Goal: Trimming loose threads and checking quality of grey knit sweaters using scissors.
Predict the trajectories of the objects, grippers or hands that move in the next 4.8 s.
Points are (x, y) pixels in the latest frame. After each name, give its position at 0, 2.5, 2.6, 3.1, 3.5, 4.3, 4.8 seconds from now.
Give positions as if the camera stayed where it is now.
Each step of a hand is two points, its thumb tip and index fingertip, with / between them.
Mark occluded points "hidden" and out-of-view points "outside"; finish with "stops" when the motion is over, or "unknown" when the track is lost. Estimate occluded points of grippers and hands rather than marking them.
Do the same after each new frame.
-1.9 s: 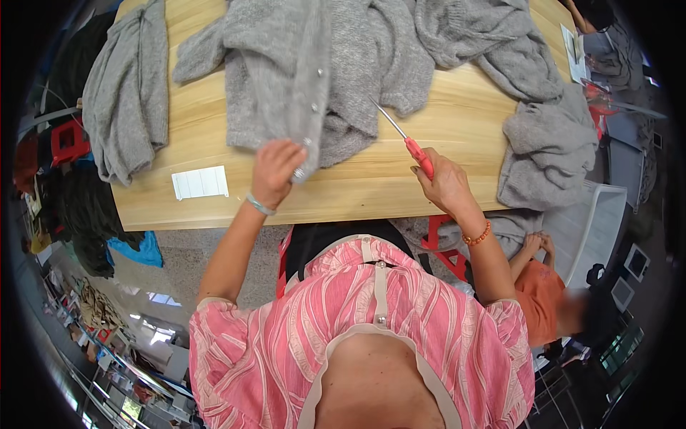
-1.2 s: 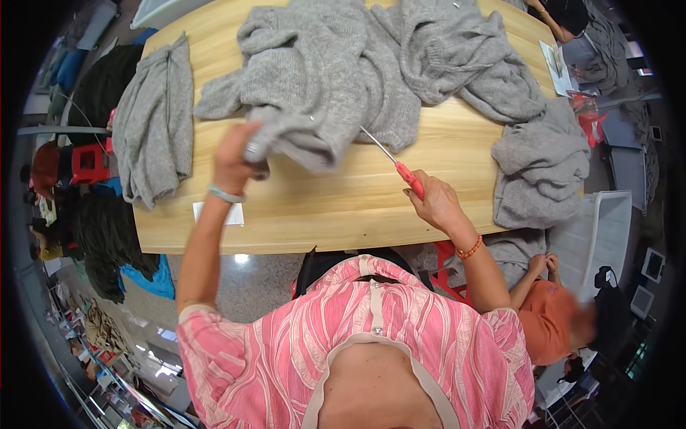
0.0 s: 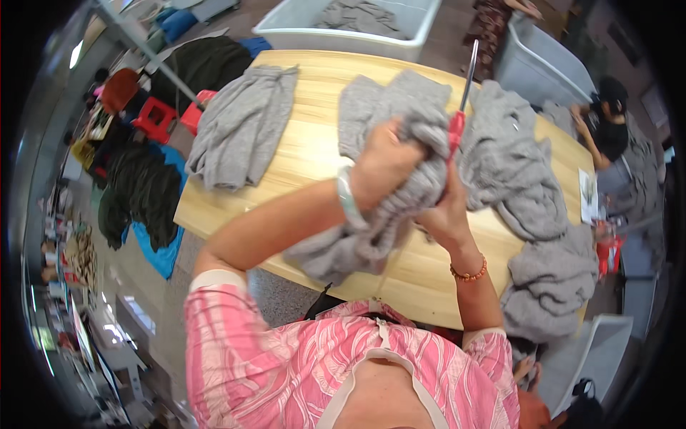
red-handled tool with metal tip: (460, 116) (438, 139) (441, 143) (467, 209) (463, 226) (459, 228) (470, 210)
grey knit cardigan: (381, 204) (238, 120) stops
grey knit cardigan: (388, 105) (386, 110) (389, 112) (404, 146) (400, 153) (385, 155) (405, 152)
left hand: (424, 137)/(434, 126) (361, 132)/(361, 110) (368, 143)/(371, 120) (372, 196)/(383, 187) (396, 236)/(408, 226) (344, 126)/(327, 125) (413, 188)/(413, 184)
right hand: (407, 201)/(425, 149) (428, 154)/(430, 153) (432, 159)/(434, 158) (466, 225)/(468, 225) (464, 243)/(466, 243) (459, 245)/(462, 242) (467, 225)/(476, 219)

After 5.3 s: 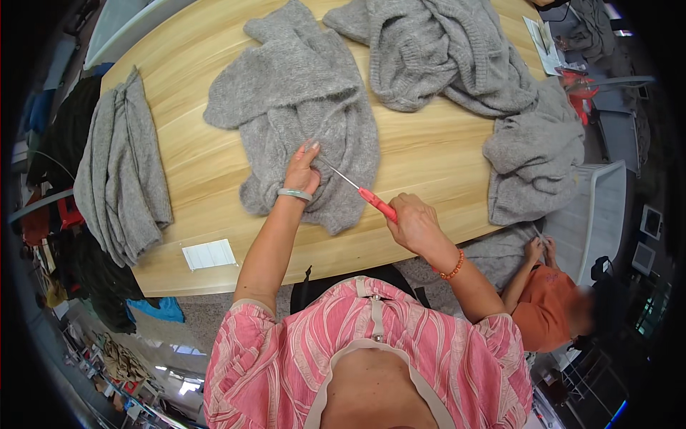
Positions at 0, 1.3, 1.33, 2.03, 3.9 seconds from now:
red-handled tool with metal tip: (367, 195) (380, 195) (379, 195) (365, 184) (472, 186)
grey knit cardigan: (302, 118) (294, 121) (293, 120) (297, 109) (389, 163)
left hand: (317, 145)/(318, 137) (302, 149)/(308, 145) (298, 144)/(305, 140) (310, 119)/(307, 119) (295, 93)/(294, 91)
right hand: (392, 214)/(397, 212) (398, 213)/(396, 201) (397, 212)/(395, 201) (391, 200)/(394, 195) (461, 207)/(460, 195)

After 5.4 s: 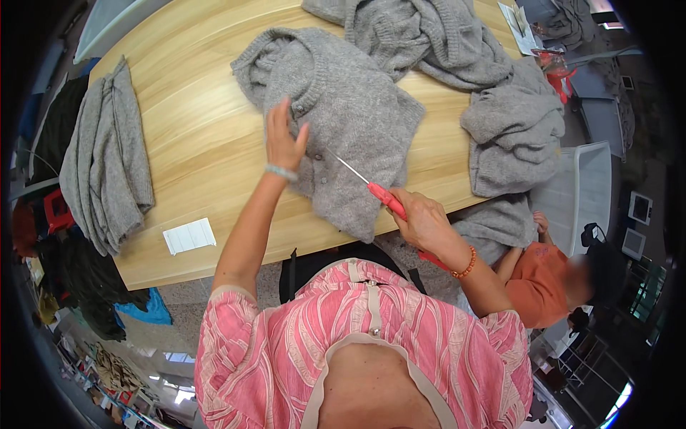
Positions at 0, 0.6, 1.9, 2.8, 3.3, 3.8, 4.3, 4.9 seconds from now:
red-handled tool with metal tip: (376, 190) (363, 182) (413, 155) (539, 134) (566, 131) (547, 119) (518, 130) (345, 59)
grey knit cardigan: (338, 127) (326, 130) (269, 96) (444, 117) (519, 121) stops
grey knit cardigan: hidden hidden hidden outside outside outside outside (275, 128)
left hand: (306, 126)/(297, 109) (310, 129)/(312, 129) (143, 13)/(145, 5) unknown
right hand: (391, 209)/(392, 197) (386, 202)/(394, 193) (418, 171)/(417, 153) (521, 140)/(523, 131) (560, 138)/(561, 133) (540, 131)/(540, 125) (514, 151)/(519, 127) (360, 88)/(353, 64)

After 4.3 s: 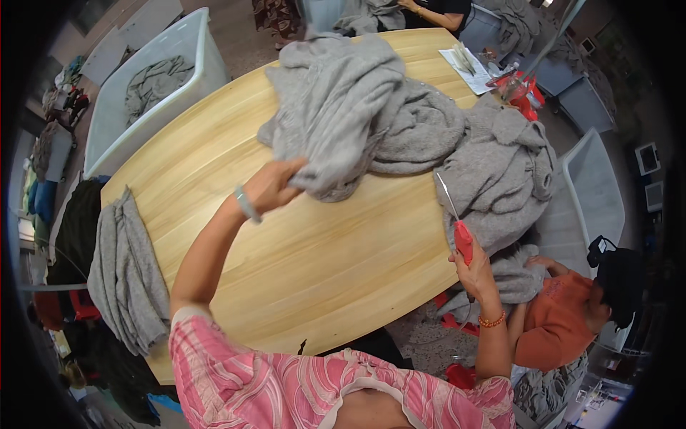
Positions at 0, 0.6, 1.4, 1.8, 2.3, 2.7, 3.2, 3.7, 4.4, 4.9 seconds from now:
red-handled tool with metal tip: (459, 228) (277, 221) (344, 230) (309, 278) (227, 289) (274, 298) (249, 293) (261, 272) (217, 179) (282, 167)
grey knit cardigan: (338, 118) (255, 266) (251, 241) (254, 248) (249, 244) (249, 244) (249, 244) (234, 243) (241, 252) (219, 259)
left hand: (302, 187)/(307, 175) (209, 291)/(196, 274) (203, 260)/(202, 249) (252, 290)/(243, 273) (258, 285)/(251, 265) (253, 286)/(242, 262) (261, 292)/(253, 270) (191, 256)/(179, 252) (186, 274)/(181, 275) (181, 302)/(175, 276)
right hand: (457, 252)/(460, 223) (294, 245)/(284, 225) (351, 246)/(343, 228) (325, 288)/(306, 273) (245, 294)/(241, 286) (286, 310)/(286, 300) (263, 302)/(263, 293) (273, 283)/(270, 273) (222, 195)/(231, 181) (287, 201)/(277, 172)

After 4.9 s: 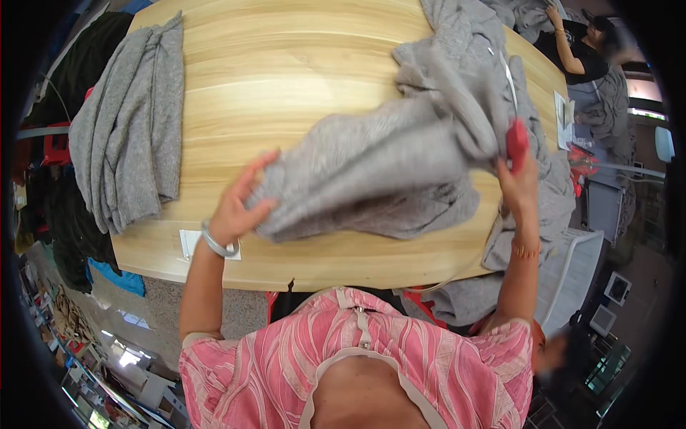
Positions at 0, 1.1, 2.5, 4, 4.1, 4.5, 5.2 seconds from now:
red-handled tool with metal tip: (517, 131) (386, 211) (360, 244) (416, 254) (423, 247) (394, 229) (432, 221)
grey knit cardigan: (381, 166) (369, 198) (369, 198) (364, 210) (337, 217) (108, 300) (131, 104)
left hand: (275, 202)/(272, 154) (365, 206)/(367, 181) (308, 228)/(305, 207) (264, 243)/(266, 204) (237, 253)/(242, 199) unknown
right hand: (495, 158)/(505, 128) (399, 230)/(404, 220) (374, 264)/(379, 254) (416, 275)/(421, 263) (422, 268)/(428, 257) (402, 252)/(405, 239) (432, 241)/(437, 230)

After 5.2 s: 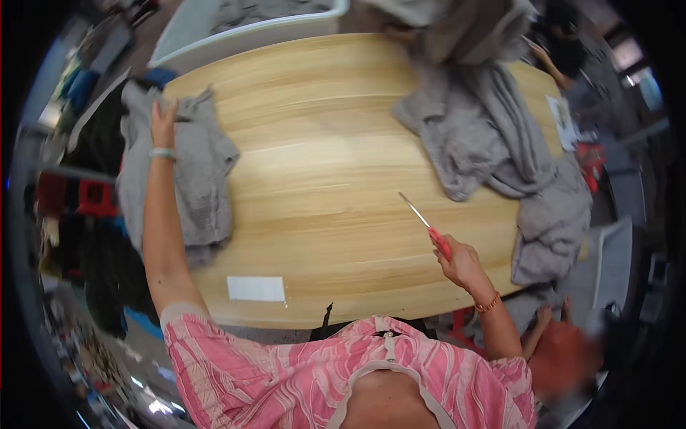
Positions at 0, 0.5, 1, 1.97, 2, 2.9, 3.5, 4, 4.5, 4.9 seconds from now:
red-handled tool with metal tip: (434, 235) (504, 231) (499, 238) (509, 213) (510, 211) (514, 166) (504, 185) (507, 195) (488, 212) (438, 243)
grey knit cardigan: (466, 27) (457, 98) (474, 134) (454, 142) (457, 141) (460, 118) (448, 121) (446, 135) (417, 161) (395, 181)
left hand: (172, 104)/(154, 104) (430, 165)/(438, 133) (390, 236)/(400, 226) (468, 158)/(467, 156) (469, 160)/(469, 158) (478, 129)/(477, 127) (463, 130)/(463, 129) (458, 160)/(458, 159) (443, 190)/(440, 184) (334, 276)/(307, 276)
right hand: (437, 250)/(440, 241) (503, 243)/(505, 235) (504, 249)/(504, 242) (514, 228)/(516, 224) (515, 224)/(518, 220) (519, 182)/(520, 178) (512, 198)/(513, 195) (513, 210)/(515, 207) (495, 227)/(496, 218) (452, 252)/(448, 243)

